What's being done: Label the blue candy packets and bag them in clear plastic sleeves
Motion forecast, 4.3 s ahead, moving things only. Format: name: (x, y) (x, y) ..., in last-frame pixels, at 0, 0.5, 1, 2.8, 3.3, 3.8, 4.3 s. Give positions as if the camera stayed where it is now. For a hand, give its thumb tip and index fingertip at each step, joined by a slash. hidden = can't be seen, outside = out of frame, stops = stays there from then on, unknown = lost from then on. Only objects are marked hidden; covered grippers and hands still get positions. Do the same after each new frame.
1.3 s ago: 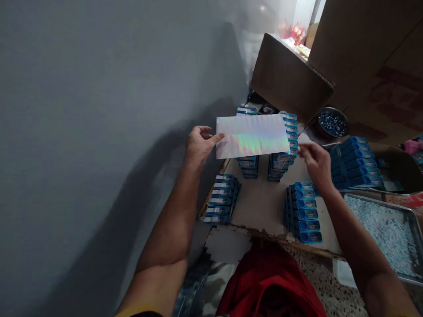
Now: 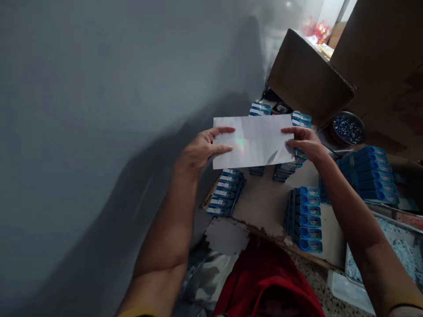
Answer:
holographic sticker sheet: (253, 141) (248, 144) (241, 160) (230, 176) (216, 189) (257, 220) (246, 219)
left hand: (235, 148)/(234, 131) (229, 150)/(222, 135) (217, 135)/(216, 140) unknown
right hand: (285, 143)/(281, 132) (282, 147)/(281, 134) (271, 143)/(267, 133) (268, 163)/(268, 148) (255, 170)/(258, 172) (275, 185)/(276, 171) (247, 201)/(242, 195)

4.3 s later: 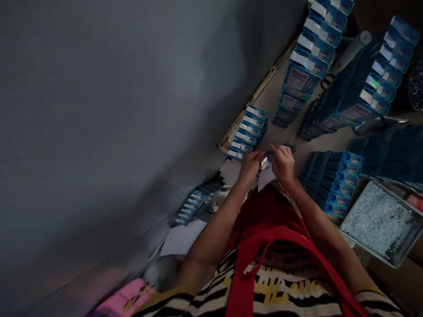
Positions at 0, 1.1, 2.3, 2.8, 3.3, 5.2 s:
holographic sticker sheet: (268, 171) (274, 171) (272, 186) (273, 185) hidden (295, 178)
holographic label strip: hidden hidden hidden hidden (303, 192) (338, 158)
right hand: (271, 153)/(266, 145) (260, 165)/(255, 160) (263, 178)/(256, 170) (267, 197)/(269, 201) (319, 202)/(320, 207) (344, 158)/(358, 160)

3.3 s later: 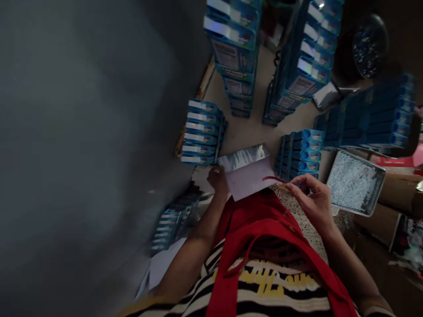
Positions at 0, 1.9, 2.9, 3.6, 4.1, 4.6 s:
holographic sticker sheet: hidden (264, 166) (264, 166) (264, 166) (251, 169) (249, 170)
holographic label strip: (272, 179) (304, 135) (310, 133) stops
right hand: (287, 184)/(290, 189) (308, 134)/(322, 134) (319, 143)/(328, 140) (313, 141)/(326, 138) (321, 142)/(334, 135) (236, 161)/(229, 152)

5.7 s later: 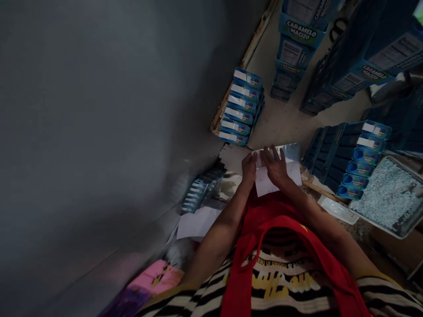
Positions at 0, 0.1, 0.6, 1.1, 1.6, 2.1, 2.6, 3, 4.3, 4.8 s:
holographic label strip: hidden hidden hidden (276, 162) (291, 176) (357, 169) (355, 154) (350, 156) (361, 155) (361, 155)
holographic label strip: hidden hidden hidden hidden hidden hidden hidden (368, 174) (369, 175) (360, 169)
left hand: (257, 149)/(257, 158) (258, 149)/(258, 157) (259, 149)/(259, 157) (260, 142)/(259, 148) (284, 166)/(283, 167) (352, 164)/(341, 165) (359, 151)/(344, 151) (349, 152)/(333, 148) (348, 168)/(335, 171) (344, 165)/(333, 167)
right hand: (269, 163)/(260, 152) (270, 165)/(260, 154) (266, 158)/(262, 148) (273, 163)/(274, 164) (296, 185)/(300, 184) (370, 170)/(367, 175) (361, 155)/(359, 159) (358, 153)/(374, 156) (368, 171)/(381, 172) (361, 166)/(373, 167)

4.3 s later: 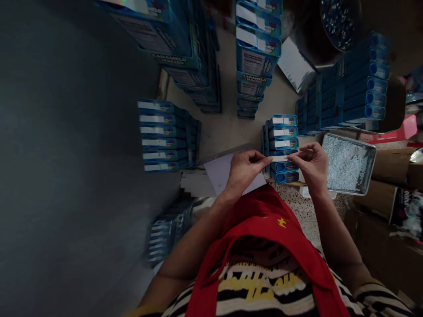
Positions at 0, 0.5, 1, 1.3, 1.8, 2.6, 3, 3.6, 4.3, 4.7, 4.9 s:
holographic label strip: hidden hidden hidden hidden hidden hidden hidden (227, 173) (279, 170) stops
left hand: (273, 157)/(267, 163) (274, 155)/(269, 160) (271, 154)/(265, 154) (224, 155)/(218, 149) unknown
right hand: (289, 154)/(301, 151) (286, 151)/(297, 148) (291, 154)/(303, 148) (278, 165)/(285, 161) (230, 177)/(223, 170) (225, 173)/(216, 165) (233, 178)/(231, 177) (234, 179)/(239, 179) (288, 167)/(290, 170) stops

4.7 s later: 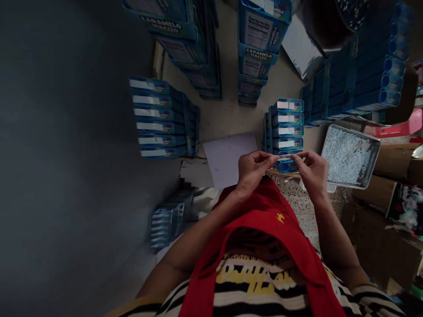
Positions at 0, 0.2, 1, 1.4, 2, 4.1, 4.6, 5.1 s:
bundle of blue candy packets: (288, 136) (288, 136) (288, 136) (288, 136) (288, 136) (319, 46) (286, 70) (280, 67)
left hand: (279, 155)/(275, 159) (279, 155)/(274, 158) (274, 152)/(262, 155) (289, 181)/(282, 172) (279, 170)/(273, 173) unknown
right hand: (293, 153)/(294, 158) (291, 153)/(293, 158) (299, 149)/(307, 154) (300, 153)/(305, 156) (292, 165)/(305, 162) (325, 61)/(322, 43) (287, 74)/(288, 72) (298, 119)/(301, 103)

